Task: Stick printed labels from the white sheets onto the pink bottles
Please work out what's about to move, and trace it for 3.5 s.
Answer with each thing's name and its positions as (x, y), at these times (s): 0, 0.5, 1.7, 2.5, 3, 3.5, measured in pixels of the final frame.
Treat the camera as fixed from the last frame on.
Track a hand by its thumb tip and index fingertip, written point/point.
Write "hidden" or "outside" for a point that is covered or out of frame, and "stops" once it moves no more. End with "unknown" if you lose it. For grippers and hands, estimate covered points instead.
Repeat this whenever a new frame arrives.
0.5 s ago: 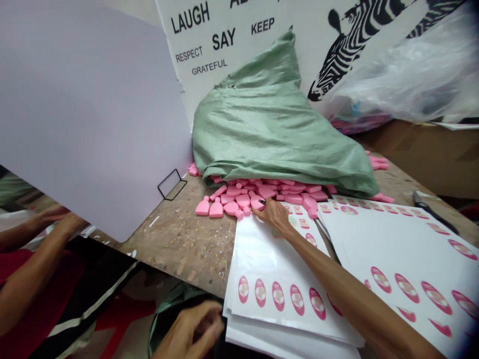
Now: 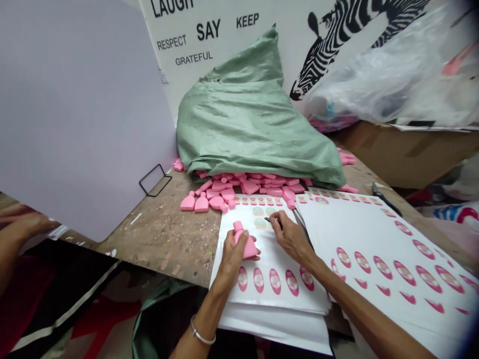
pink bottle: (245, 243) (254, 230) (255, 235) (254, 234) (254, 236) (248, 240)
black tweezers: (272, 219) (273, 220) (277, 230) (275, 229) (276, 229) (282, 220)
left hand: (249, 230)/(247, 233) (261, 222)/(258, 223) (241, 220)/(259, 228) (238, 219)/(256, 224) (262, 235)/(261, 228) (234, 224)/(258, 234)
right hand: (270, 222)/(269, 222) (271, 220)/(271, 222) (264, 229)/(262, 232) (261, 228)/(261, 231) (264, 227)/(264, 227) (266, 218)/(269, 212)

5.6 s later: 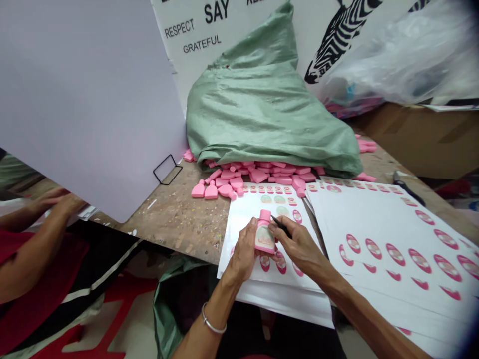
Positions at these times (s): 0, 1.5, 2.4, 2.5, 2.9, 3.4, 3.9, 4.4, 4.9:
left hand: (257, 222)/(267, 226) (256, 224)/(266, 232) (251, 221)/(275, 235) (250, 222)/(275, 236) (249, 220)/(274, 229) (250, 219)/(276, 231) (267, 239)/(273, 231) (275, 250)/(280, 236) (271, 249)/(277, 231)
right hand: (270, 225)/(274, 234) (266, 235)/(271, 244) (273, 240)/(279, 243) (270, 242)/(278, 245) (269, 243)/(277, 247) (269, 242)/(277, 247) (269, 242)/(274, 248) (274, 240)/(274, 244) (276, 237)/(273, 228)

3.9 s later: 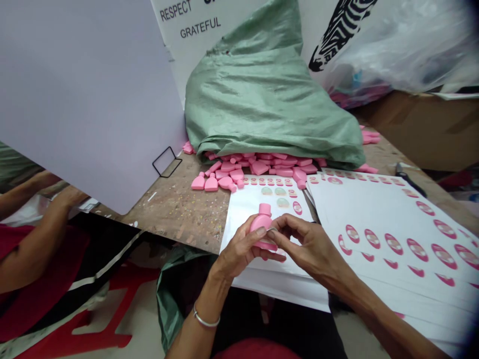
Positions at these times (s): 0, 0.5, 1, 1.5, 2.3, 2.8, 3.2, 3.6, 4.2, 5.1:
pink bottle: (263, 228) (266, 231) (266, 227) (267, 230) (266, 240) hidden hidden hidden hidden hidden
pink bottle: (198, 182) (198, 182) (198, 182) (198, 182) (198, 182) (198, 182) (197, 181) (198, 178) (270, 203) (268, 214)
black tweezers: (289, 219) (289, 219) (289, 219) hidden hidden (295, 222) (295, 217) (294, 206) (292, 207) (292, 217)
white sheet of printed labels: (273, 226) (273, 226) (273, 226) (273, 226) (273, 226) (273, 226) (273, 226) (273, 226) (271, 235) (269, 247)
left hand: (267, 228)/(273, 221) (275, 239)/(280, 226) (271, 238)/(277, 221) (253, 217)/(277, 226) (273, 237)/(279, 231) unknown
right hand: (269, 231)/(274, 237) (274, 229)/(274, 233) (276, 227)/(274, 218) (288, 232)/(274, 220) (277, 210)/(268, 213) (298, 223)/(292, 221) (294, 218)/(299, 219) (294, 204)/(291, 205) (293, 206)/(293, 209) (293, 217)/(293, 220)

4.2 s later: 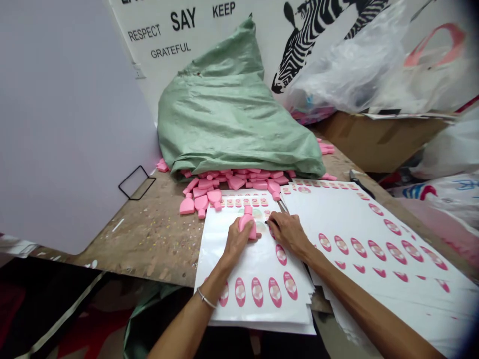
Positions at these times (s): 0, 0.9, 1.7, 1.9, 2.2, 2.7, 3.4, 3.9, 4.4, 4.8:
pink bottle: (248, 224) (246, 237) (245, 239) (247, 239) (247, 238) (243, 239) (247, 242) (247, 242) (246, 244) (233, 257)
black tweezers: (270, 222) (271, 234) (271, 235) (272, 232) (269, 235) (280, 237) (274, 240) (274, 239) (266, 230) (256, 220)
white sheet of printed labels: (251, 257) (251, 273) stops
left hand: (255, 218)/(252, 221) (250, 229)/(250, 231) (247, 228)/(248, 231) (249, 229)/(250, 231) (248, 228)/(249, 230) (230, 228)/(253, 234) (230, 229)/(257, 236) (245, 235)/(257, 235) (257, 248)/(256, 240) (243, 260)/(244, 253)
right hand: (271, 221)/(271, 224) (272, 233)/(272, 236) (270, 236)/(274, 237) (274, 232)/(275, 234) (267, 236)/(271, 236) (267, 233)/(264, 223) (260, 239)/(257, 236) (259, 239)/(257, 234) (260, 229)/(267, 213) (245, 230)/(248, 212)

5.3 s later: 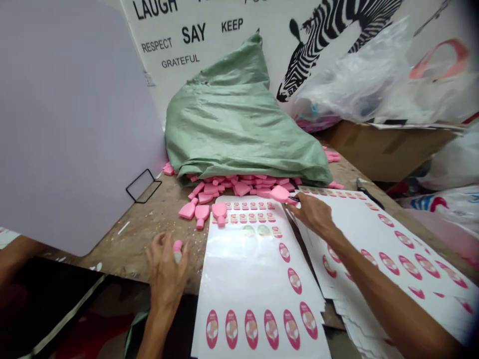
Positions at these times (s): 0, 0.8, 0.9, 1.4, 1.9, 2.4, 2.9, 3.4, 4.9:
pink bottle: (177, 254) (163, 264) stops
pink bottle: (281, 193) (258, 232) (258, 232) (258, 234) (261, 240) (260, 242) (261, 243) (246, 271) (179, 251)
pink bottle: (219, 211) (219, 211) (219, 211) (219, 211) (219, 211) (219, 211) (219, 211) (219, 211) (240, 234)
black tweezers: (294, 200) (274, 225) (274, 226) (276, 228) (286, 232) (285, 234) (284, 232) (266, 224) (263, 226)
left hand: (189, 242)/(180, 233) (265, 220)/(258, 227) (263, 221)/(258, 227) (261, 221)/(258, 226) (244, 220)/(266, 229) (243, 221)/(267, 232) (261, 230)/(268, 231) (253, 264)/(255, 256) (249, 225)/(245, 228)
right hand: (287, 206)/(290, 204) (273, 225)/(274, 227) (274, 226)/(274, 228) (270, 228)/(276, 228) (271, 231)/(266, 225) (270, 234)/(265, 230) (270, 232)/(268, 229) (250, 236)/(253, 217) (261, 227)/(261, 229)

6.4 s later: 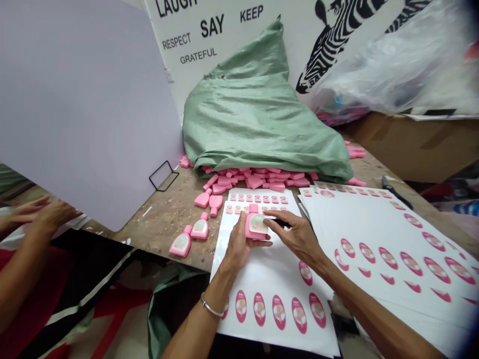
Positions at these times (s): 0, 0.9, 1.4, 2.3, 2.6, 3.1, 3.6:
pink bottle: (257, 224) (256, 226) (258, 234) (206, 230) (208, 234) stops
black tweezers: (281, 222) (278, 224) (292, 210) (298, 226) (306, 220) (333, 215) (372, 209)
white sheet of printed labels: (267, 266) (267, 266) (267, 266) (266, 262) (271, 253) (320, 258) (409, 267)
left hand: (245, 212)/(260, 218) (249, 213)/(262, 217) (270, 238)/(269, 231) (212, 229)/(205, 227) (208, 212)/(200, 210) (220, 205)/(216, 202) unknown
right hand: (267, 221)/(264, 212) (265, 223)/(262, 219) (272, 218)/(275, 198) (283, 234)/(301, 228) (290, 226)/(308, 220) unknown

